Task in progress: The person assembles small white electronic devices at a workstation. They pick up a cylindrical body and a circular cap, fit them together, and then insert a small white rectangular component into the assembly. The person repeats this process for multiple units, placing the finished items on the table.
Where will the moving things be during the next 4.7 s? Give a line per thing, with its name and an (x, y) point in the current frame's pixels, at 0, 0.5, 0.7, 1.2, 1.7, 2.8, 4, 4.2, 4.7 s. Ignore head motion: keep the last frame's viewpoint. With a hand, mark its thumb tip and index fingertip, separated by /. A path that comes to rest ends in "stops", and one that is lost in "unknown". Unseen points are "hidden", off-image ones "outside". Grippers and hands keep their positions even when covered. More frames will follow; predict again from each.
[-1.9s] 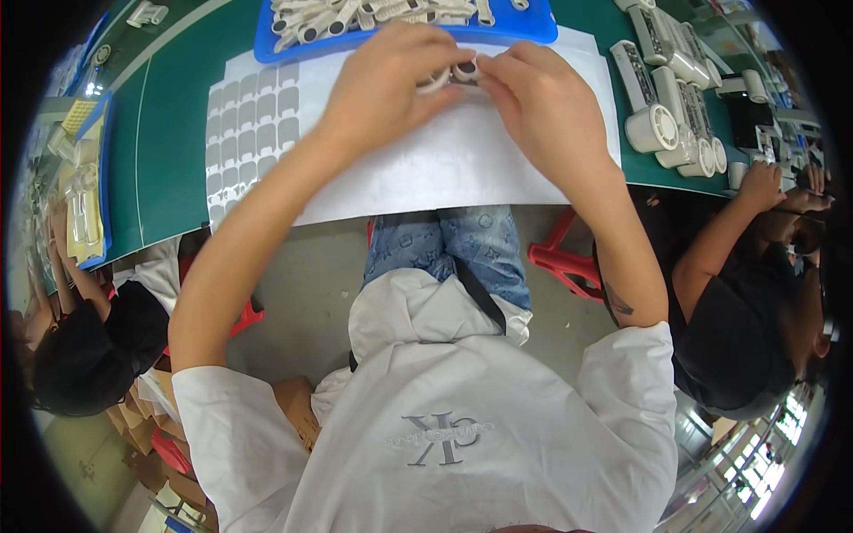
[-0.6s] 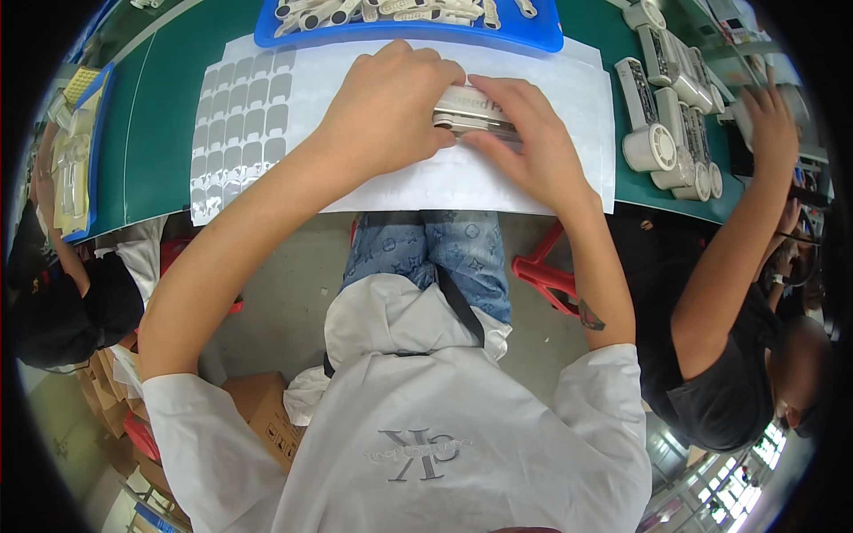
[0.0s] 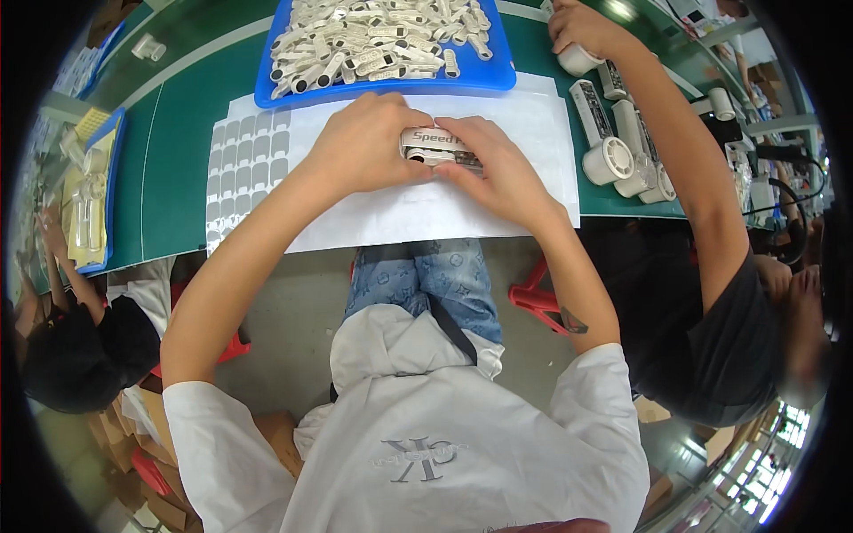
white handheld fan: (426, 144) (424, 149) (433, 180) (412, 311) (439, 259) (413, 245) (424, 144) (436, 155) (444, 147)
left hand: (422, 170)/(423, 130) (418, 175)/(418, 131) (422, 207)/(423, 141) (391, 301)/(385, 266) (425, 218)/(421, 215) (407, 205)/(401, 201) (408, 135)/(385, 103) (417, 167)/(432, 119) (425, 165)/(434, 126)
right hand: (444, 173)/(443, 126) (443, 177)/(444, 129) (456, 218)/(457, 163) (442, 307)/(429, 293) (453, 257)/(450, 247) (448, 229)/(430, 231) (453, 176)/(451, 132) stops

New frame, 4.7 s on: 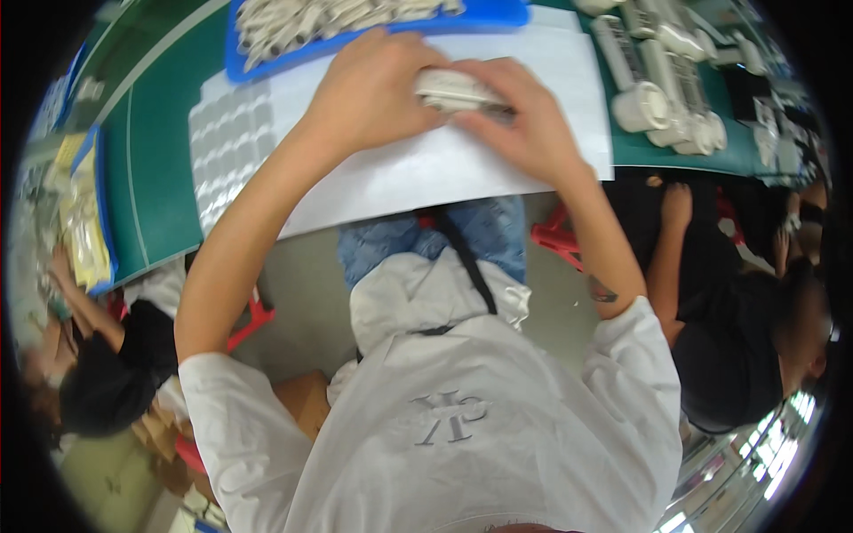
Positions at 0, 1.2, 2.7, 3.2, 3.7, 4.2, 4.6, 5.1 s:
white handheld fan: (446, 92) (511, 111) outside (108, 156) (159, 219) (156, 198) (343, 105) (493, 92)
small grey sticker: hidden hidden hidden hidden (281, 133) (269, 135) (548, 76) (605, 103)
left hand: (428, 114)/(432, 69) (488, 125)/(506, 82) (171, 62)/(169, 67) (137, 137)/(127, 119) (197, 209)/(180, 196) (177, 173)/(167, 152) (408, 124)/(390, 83) (523, 123)/(531, 90)
right hand: (457, 119)/(451, 69) (521, 136)/(524, 92) unknown

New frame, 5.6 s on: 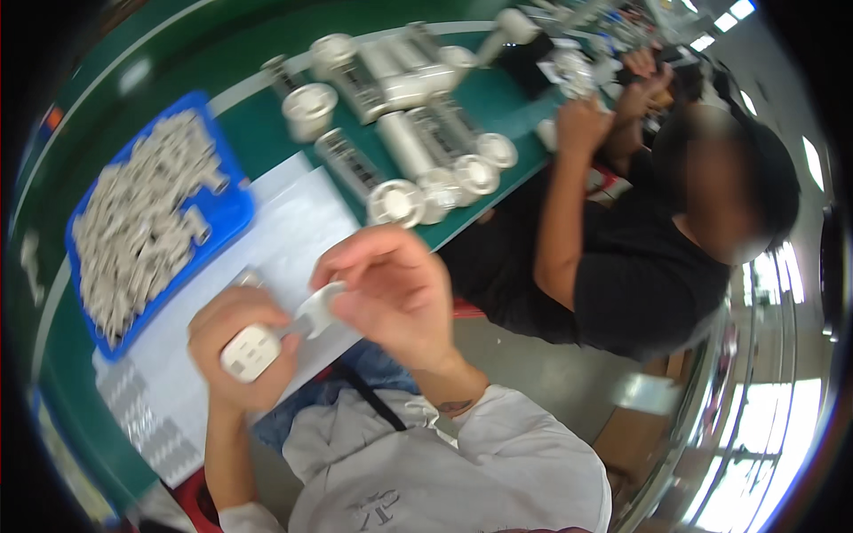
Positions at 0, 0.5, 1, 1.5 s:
white handheld fan: (251, 340) (280, 332) stops
small grey sticker: (317, 310) (285, 345) (280, 352) (280, 355)
left hand: (294, 340)/(278, 323) (321, 333)/(296, 310) (319, 337)/(296, 313) (318, 339)/(296, 315)
right hand: (329, 311)/(334, 262) (293, 351)/(288, 300) (291, 361)/(279, 316) (289, 361)/(278, 316)

